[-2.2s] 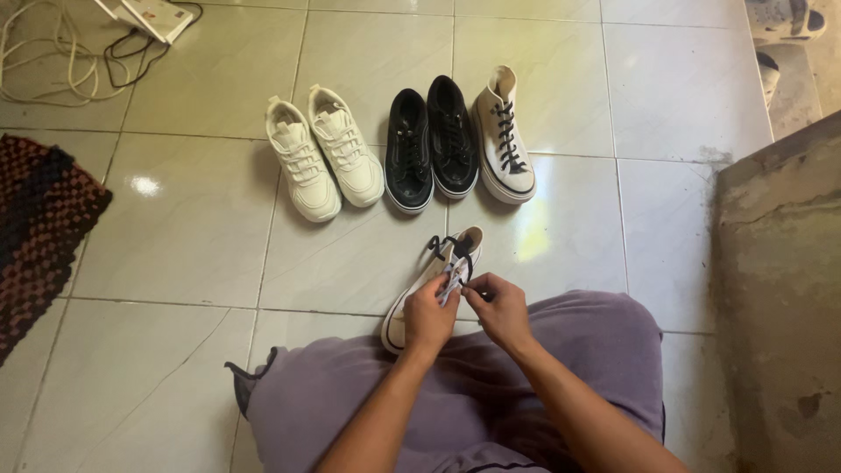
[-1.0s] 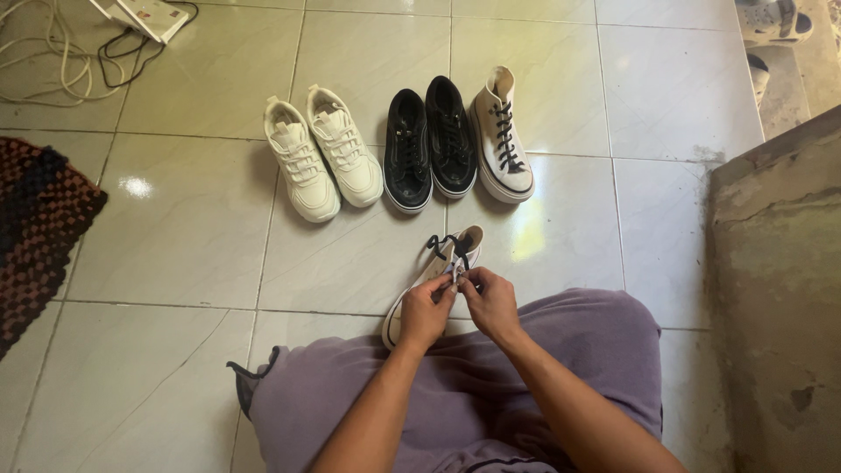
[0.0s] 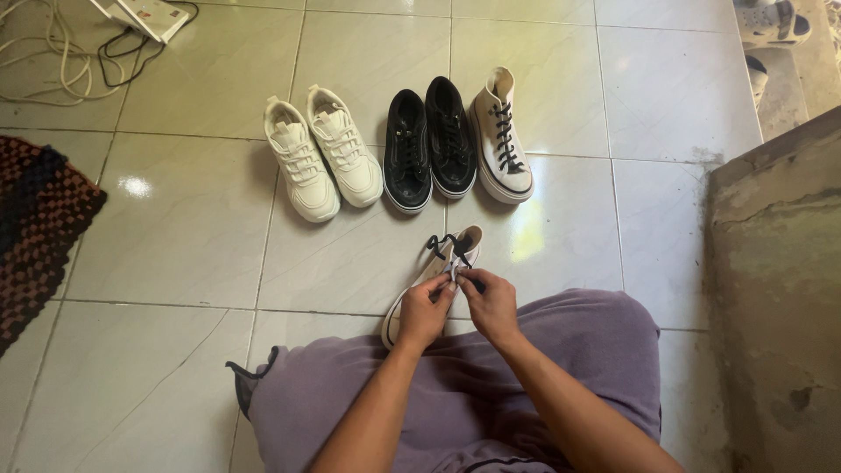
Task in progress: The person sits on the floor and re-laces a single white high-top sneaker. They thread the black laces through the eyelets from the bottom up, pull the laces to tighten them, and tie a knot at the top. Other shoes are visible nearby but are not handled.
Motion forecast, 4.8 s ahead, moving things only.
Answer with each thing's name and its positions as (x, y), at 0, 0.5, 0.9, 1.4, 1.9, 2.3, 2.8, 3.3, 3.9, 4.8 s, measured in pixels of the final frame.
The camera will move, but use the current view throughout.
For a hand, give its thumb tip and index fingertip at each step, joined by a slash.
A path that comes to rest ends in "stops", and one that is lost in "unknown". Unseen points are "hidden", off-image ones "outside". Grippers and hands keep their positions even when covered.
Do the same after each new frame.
left hand: (454, 285)/(450, 273) (453, 286)/(450, 275) (458, 283)/(457, 283) (454, 284)/(457, 292) (460, 279)/(460, 281) (454, 275)/(454, 281) (445, 272)/(443, 278) (449, 279)/(452, 269) (452, 281)/(455, 280) (432, 285)/(429, 279)
right hand: (459, 278)/(463, 270) (460, 285)/(461, 277) (463, 292)/(463, 286) (462, 295)/(463, 291) (465, 284)/(461, 288) (460, 284)/(460, 278) (466, 285)/(468, 283) (460, 279)/(463, 277) (462, 280)/(464, 276) (452, 292)/(452, 279)

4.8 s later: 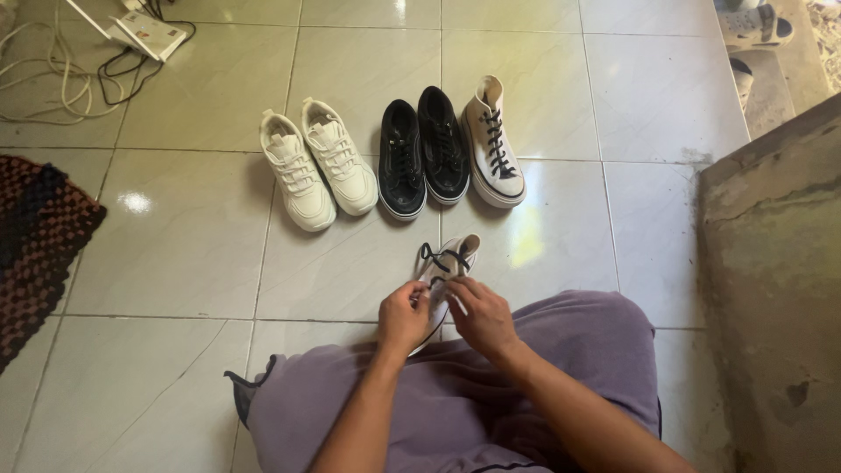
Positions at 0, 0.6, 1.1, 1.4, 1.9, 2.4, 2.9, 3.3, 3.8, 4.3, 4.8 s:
left hand: (428, 290)/(426, 284) (428, 294)/(427, 286) (434, 296)/(430, 289) (434, 298)/(431, 291) (438, 294)/(434, 289) (445, 288)/(443, 271) (436, 281)/(435, 270) (437, 286)/(438, 274) stops
right hand: (447, 296)/(447, 283) (440, 297)/(440, 287) (444, 302)/(442, 291) (447, 302)/(442, 292) (448, 299)/(447, 293) (453, 292)/(455, 288) (450, 286)/(449, 288) (448, 285)/(447, 282) stops

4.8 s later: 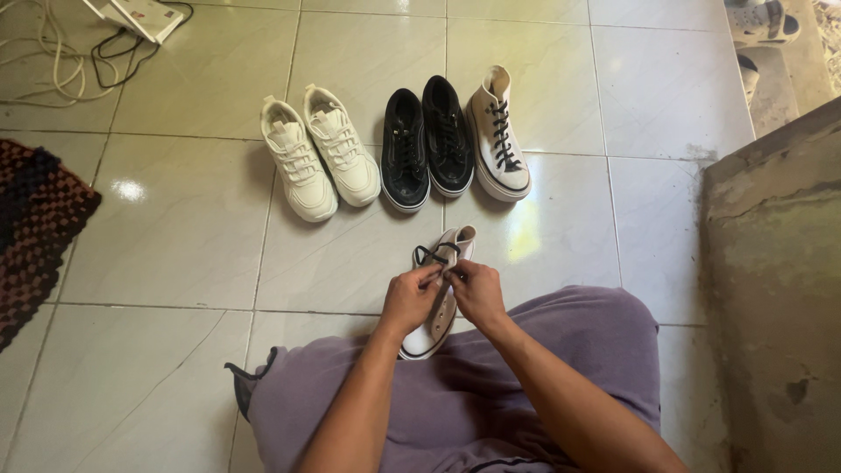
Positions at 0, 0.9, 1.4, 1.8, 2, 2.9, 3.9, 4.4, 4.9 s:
black shoelace: (435, 258) (436, 256) (434, 254) (436, 253) (435, 254) (434, 256) (533, 268) (467, 274) (460, 251)
left hand: (441, 279)/(440, 264) (443, 269)/(440, 260) (440, 266)/(440, 262) (431, 265)/(431, 262) (419, 264)/(416, 260) (431, 264)/(432, 274) (426, 263)/(430, 276) (421, 258)/(426, 267) (422, 259)/(425, 266)
right hand: (448, 271)/(447, 266) (451, 259)/(443, 267) (448, 262)/(441, 270) (447, 263)/(444, 273) (446, 261)/(446, 262) (445, 248)/(454, 239) (628, 296)/(591, 313) (511, 273)/(515, 268) (446, 257)/(460, 264)

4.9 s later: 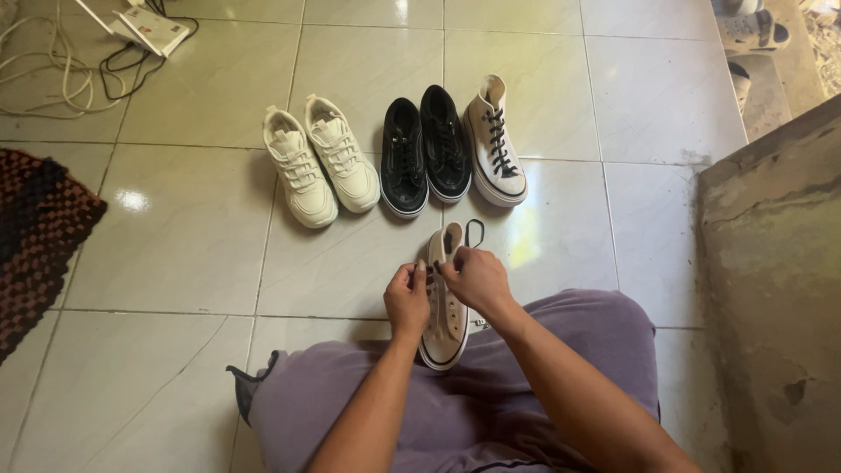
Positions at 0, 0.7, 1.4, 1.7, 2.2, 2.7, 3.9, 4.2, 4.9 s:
white high-top sneaker: (445, 298) (447, 294) (449, 286) (445, 285) (446, 284) (445, 283) (456, 267) stops
black shoelace: (460, 256) (427, 262) (465, 268) (441, 258) (402, 268) (396, 272) (420, 276) (453, 279) (599, 259)
left hand: (422, 265)/(425, 272) (359, 257)/(369, 264) (425, 252)/(421, 258) (380, 250)/(377, 252) (347, 249)/(355, 256) (444, 264)/(443, 262) (464, 284)/(458, 287) (455, 284)/(449, 283) (459, 258)/(466, 265)
right hand: (445, 262)/(460, 270) (464, 258)/(464, 258) (468, 249)/(462, 249) (470, 249)/(464, 245) (467, 249)/(459, 247) (466, 248)/(457, 244) (471, 251)/(480, 251) (498, 287)/(494, 279) (804, 241)/(803, 217)

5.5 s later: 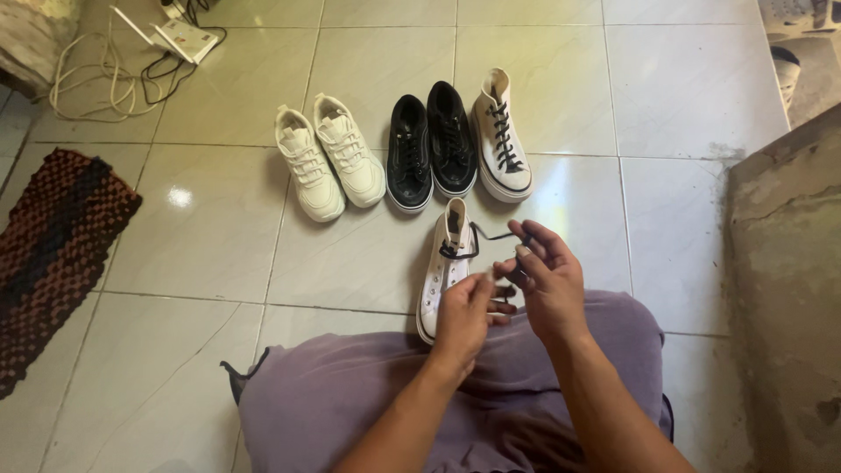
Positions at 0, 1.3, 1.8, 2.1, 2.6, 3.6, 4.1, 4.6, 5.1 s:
black shoelace: (480, 242) (468, 273) (468, 274) (470, 273) (466, 269) (453, 260) stops
left hand: (493, 276)/(506, 278) (460, 290)/(453, 287) (464, 293)/(466, 292) (464, 291)/(468, 294) (447, 279)/(445, 273) (446, 267)/(443, 256) (447, 269)/(446, 258) stops
right hand: (522, 246)/(525, 221) (471, 303)/(472, 295) (469, 300)/(472, 298) (471, 293)/(469, 299) (471, 287)/(474, 284) (457, 260)/(458, 257) stops

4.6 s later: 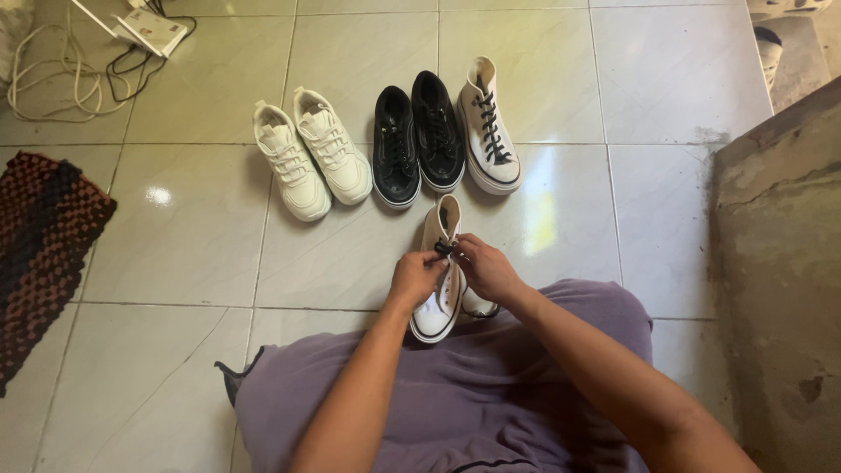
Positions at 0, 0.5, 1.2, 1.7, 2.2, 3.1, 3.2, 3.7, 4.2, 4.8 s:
left hand: (447, 261)/(445, 258) (445, 258)/(443, 257) (445, 260)/(444, 259) (428, 276)/(426, 271) (432, 280)/(430, 277) (439, 272)/(432, 256) (436, 275)/(432, 256) (437, 262)/(436, 249) stops
right hand: (456, 256)/(455, 250) (454, 255)/(456, 253) (451, 256)/(453, 251) (453, 272)/(462, 265) (439, 288)/(435, 275) (450, 280)/(445, 272) (444, 281)/(442, 275) (444, 261)/(445, 260) (441, 260)/(445, 261) (446, 265)/(449, 260)

